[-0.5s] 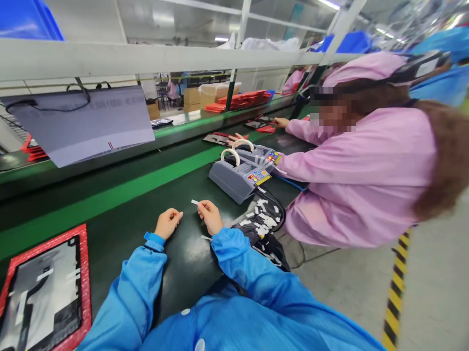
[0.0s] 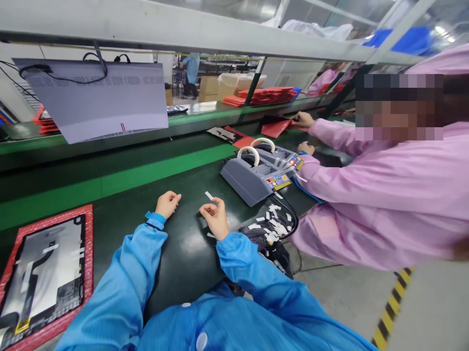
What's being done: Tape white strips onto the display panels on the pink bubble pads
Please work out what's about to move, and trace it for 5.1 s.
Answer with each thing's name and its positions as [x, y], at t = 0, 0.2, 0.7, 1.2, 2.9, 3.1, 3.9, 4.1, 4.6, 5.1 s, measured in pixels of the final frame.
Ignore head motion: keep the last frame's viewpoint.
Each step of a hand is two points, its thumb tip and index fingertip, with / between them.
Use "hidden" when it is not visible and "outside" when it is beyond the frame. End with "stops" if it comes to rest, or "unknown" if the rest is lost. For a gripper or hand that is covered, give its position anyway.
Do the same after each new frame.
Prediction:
display panel with flex cable: [222, 135] [222, 135] [222, 135] [222, 135] [180, 143] [185, 157] [176, 249] stops
pink bubble pad: [241, 139] [241, 139] [241, 139] [235, 144] [174, 178] [177, 212] [177, 258] [178, 260] [177, 256] [177, 256]
white tape strip: [209, 195] [205, 195] [201, 135] hidden hidden [214, 149] [194, 221] [191, 226] [170, 229] [170, 229]
left hand: [183, 196]/[178, 202] [177, 192]/[173, 197] [172, 184]/[169, 190] [183, 182]/[181, 187] [169, 187]/[164, 188] [163, 224]/[155, 213] [149, 295]/[154, 291] [152, 272]/[154, 272] [170, 256]/[173, 238] [171, 256]/[172, 231]
right hand: [201, 209]/[211, 201] [197, 211]/[207, 202] [202, 154]/[204, 140] [221, 150]/[226, 141] [193, 143]/[201, 137] [201, 164]/[212, 152] [195, 250]/[199, 227] [193, 234]/[194, 229] [174, 225]/[175, 230] [173, 227]/[174, 231]

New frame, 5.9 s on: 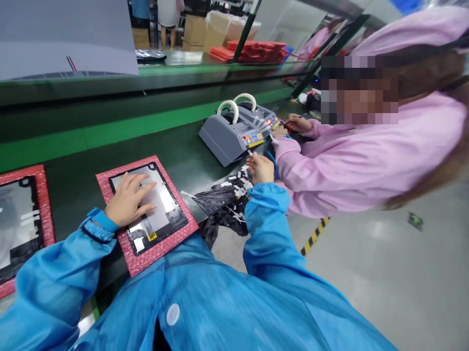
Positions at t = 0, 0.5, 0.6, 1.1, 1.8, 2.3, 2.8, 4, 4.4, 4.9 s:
white tape strip: [250, 152] [265, 146] [265, 147] [219, 159] [182, 170] [176, 173] [175, 174] [166, 190] stops
white tape strip: hidden [252, 152] [252, 152] [206, 179] [173, 192] [169, 193] [170, 194] hidden hidden hidden
left hand: [152, 203]/[154, 187] [152, 194]/[153, 186] [153, 194]/[154, 187] [175, 191]/[173, 186] [170, 192]/[166, 198] [164, 194]/[162, 200] [165, 195]/[164, 202] [161, 189]/[159, 195] [162, 190]/[161, 196] [163, 192]/[160, 193]
right hand: [253, 153]/[252, 159] [258, 147]/[263, 153] [252, 147]/[262, 152] [209, 176]/[224, 163] [173, 191]/[185, 175] [171, 191]/[179, 177] [173, 193]/[177, 178] [169, 187]/[172, 190] [170, 188]/[170, 192] [176, 192]/[169, 192]

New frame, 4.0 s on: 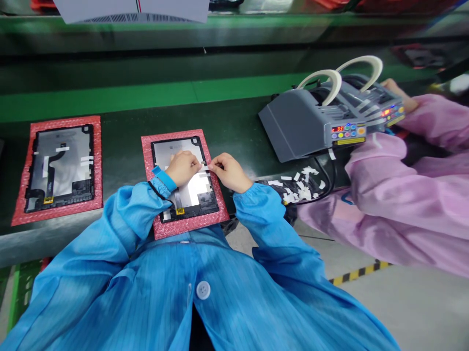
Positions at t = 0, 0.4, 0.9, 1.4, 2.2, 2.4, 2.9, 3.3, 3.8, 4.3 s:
display panel with flex cable: [185, 178] [185, 178] [185, 178] [183, 181] [64, 167] [67, 167] [62, 165] stops
pink bubble pad: [185, 183] [185, 183] [185, 183] [184, 186] [68, 173] [71, 173] [64, 171] stops
display panel with flex cable: hidden hidden hidden [313, 54] [313, 54] [313, 54] [313, 54] [313, 54] [313, 54] [296, 51]
pink bubble pad: hidden hidden hidden [311, 59] [311, 59] [311, 59] [311, 59] [311, 59] [311, 59] [296, 56]
white tape strip: hidden hidden hidden [174, 165] [56, 152] [58, 153] [59, 150] stops
white tape strip: [204, 168] [204, 169] [204, 169] [205, 168] [88, 157] [90, 157] [87, 157] stops
white tape strip: hidden hidden hidden [205, 174] [89, 162] [91, 162] [87, 162] stops
white tape strip: hidden hidden hidden [334, 151] [334, 151] [334, 151] [334, 151] [334, 151] [347, 145] [273, 53]
left hand: [199, 165]/[195, 172] [200, 168]/[196, 173] [200, 170]/[196, 169] [146, 173]/[142, 178] [21, 161]/[25, 161] [27, 168]/[32, 171] [51, 158]/[32, 143] [201, 155]/[196, 149] [200, 134]/[198, 136] [200, 111]/[199, 117]
right hand: [208, 166]/[210, 170] [207, 167]/[207, 171] [214, 173]/[206, 171] [212, 171]/[211, 174] [97, 156]/[97, 161] [98, 158]/[99, 166] [134, 176]/[134, 175] [330, 162]/[329, 169] [339, 148]/[335, 153] [269, 66]/[273, 58]

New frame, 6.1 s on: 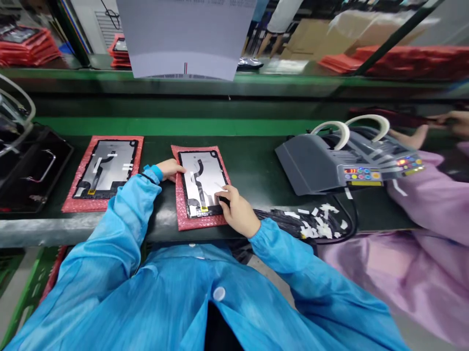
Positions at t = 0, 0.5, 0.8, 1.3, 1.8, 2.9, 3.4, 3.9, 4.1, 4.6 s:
white tape strip: [219, 186] [221, 179] [203, 168] [199, 169] stops
white tape strip: hidden hidden hidden hidden hidden [365, 196] [387, 194] [291, 166] [256, 161] [243, 162]
white tape strip: hidden hidden hidden hidden hidden hidden [355, 191] [265, 186] [236, 180] [227, 179]
left hand: [187, 172]/[186, 171] [196, 186]/[202, 179] [195, 191]/[202, 177] [196, 191]/[202, 178] [196, 191]/[202, 177] [234, 201]/[227, 195] [237, 197]/[236, 190] [256, 184]/[250, 182] [236, 181]/[230, 184] [221, 178]/[218, 183]
right hand: [223, 204]/[216, 191] [224, 192]/[221, 183] [206, 167]/[208, 171] [204, 167]/[203, 170] [202, 170]/[208, 175] [361, 195]/[361, 201] [357, 191]/[377, 198] [269, 188]/[294, 176] [241, 182]/[259, 169] [229, 179]/[245, 169]

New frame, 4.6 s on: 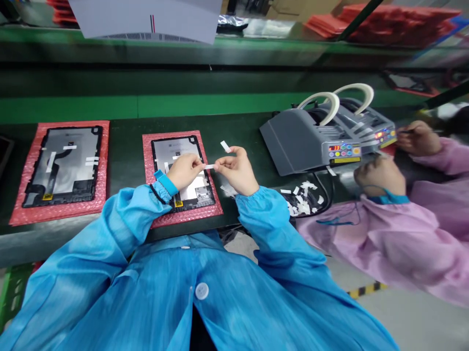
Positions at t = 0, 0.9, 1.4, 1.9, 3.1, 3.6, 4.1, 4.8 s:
display panel with flex cable: [182, 175] [182, 175] [182, 175] [182, 175] [182, 175] [168, 174] [76, 168] [73, 167]
pink bubble pad: [182, 179] [182, 179] [182, 179] [182, 179] [182, 179] [168, 180] [78, 174] [76, 173]
white tape strip: [176, 156] [176, 156] [176, 156] [176, 156] [176, 156] [160, 155] [64, 151] [65, 147]
white tape strip: [225, 146] [212, 151] [206, 163] [202, 164] [202, 169] [189, 164] [94, 159] [88, 158]
white tape strip: [209, 167] [203, 171] hidden hidden [203, 174] [190, 168] [95, 163] [88, 164]
white tape strip: hidden hidden hidden hidden [331, 174] [331, 174] [331, 174] [344, 171]
left hand: [203, 166]/[200, 171] [198, 170]/[195, 175] [200, 159]/[197, 162] [196, 161]/[193, 166] [173, 164]/[171, 160] [134, 168]/[135, 169] [32, 162]/[34, 165] [201, 172]/[201, 166]
right hand: [211, 167]/[227, 153] [207, 172]/[214, 155] [207, 171]/[209, 166] [206, 163]/[207, 166] [215, 170]/[209, 165] [189, 164]/[193, 159] [97, 157]/[94, 160] [338, 168]/[332, 179]

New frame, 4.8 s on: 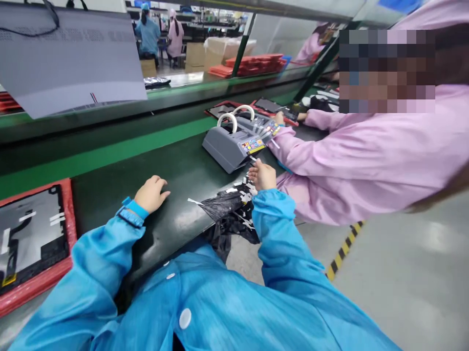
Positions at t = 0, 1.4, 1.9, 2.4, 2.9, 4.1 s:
display panel with flex cable: [224, 110] [215, 113] [185, 121] [129, 137] [157, 192] [152, 202]
pink bubble pad: [224, 112] [221, 113] [190, 124] [134, 145] [163, 209] [151, 207]
white tape strip: [254, 159] [205, 105] [180, 105] [135, 106] [185, 165] [157, 176]
left hand: [166, 193]/[165, 188] [166, 149]/[168, 153] [171, 148]/[169, 145] unknown
right hand: [254, 158]/[255, 166] [204, 119]/[209, 111] unknown

